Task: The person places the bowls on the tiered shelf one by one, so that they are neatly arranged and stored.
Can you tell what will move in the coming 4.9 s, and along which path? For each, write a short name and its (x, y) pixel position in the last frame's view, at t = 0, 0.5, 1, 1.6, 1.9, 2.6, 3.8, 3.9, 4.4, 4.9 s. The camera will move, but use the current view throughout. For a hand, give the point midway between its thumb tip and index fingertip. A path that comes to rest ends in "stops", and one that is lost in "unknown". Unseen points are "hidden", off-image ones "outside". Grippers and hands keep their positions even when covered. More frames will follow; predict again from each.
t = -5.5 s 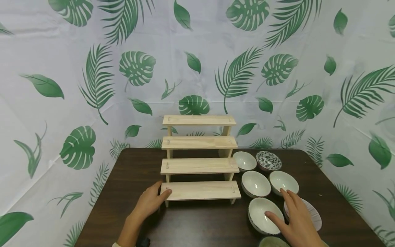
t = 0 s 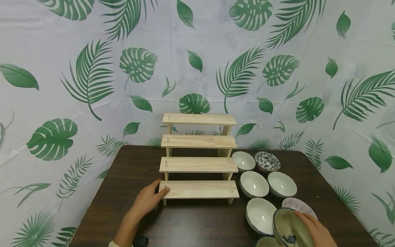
olive-green ceramic bowl with dark rim: (291, 228) (281, 218) (270, 207) (258, 196) (253, 192) (243, 180) (229, 166) (228, 165) (225, 156) (220, 150)
right hand: (288, 224) (276, 214) (265, 202) (253, 191) (248, 187) (241, 178) (227, 163) (226, 162) (223, 153) (218, 147)

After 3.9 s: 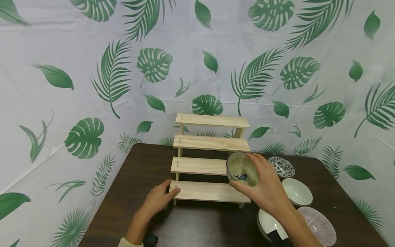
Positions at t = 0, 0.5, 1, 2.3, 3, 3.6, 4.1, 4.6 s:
olive-green ceramic bowl with dark rim: (242, 169) (239, 161) (234, 154) (219, 142) (212, 132) (205, 123) (195, 118) (191, 110)
right hand: (240, 166) (238, 157) (232, 151) (218, 138) (211, 128) (204, 119) (195, 114) (192, 107)

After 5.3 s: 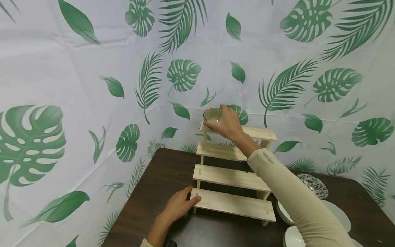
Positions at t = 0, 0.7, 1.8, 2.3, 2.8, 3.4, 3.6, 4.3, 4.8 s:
right hand: (214, 113) (213, 112) (218, 117) (218, 120) (223, 125) (224, 134) (226, 136) (229, 144) (234, 146)

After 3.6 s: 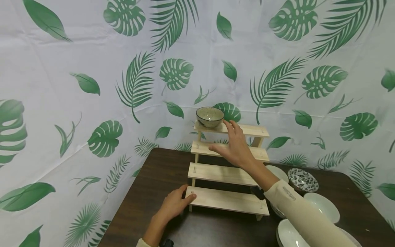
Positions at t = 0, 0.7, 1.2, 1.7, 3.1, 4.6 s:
right hand: (219, 133) (222, 141) (227, 143) (232, 145) (248, 160) (261, 189)

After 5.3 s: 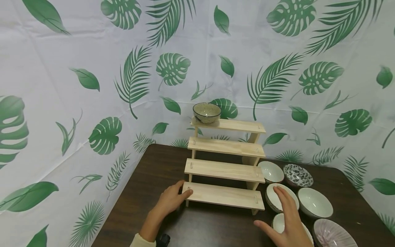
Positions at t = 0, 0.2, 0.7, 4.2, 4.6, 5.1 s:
right hand: (265, 202) (268, 208) (271, 212) unknown

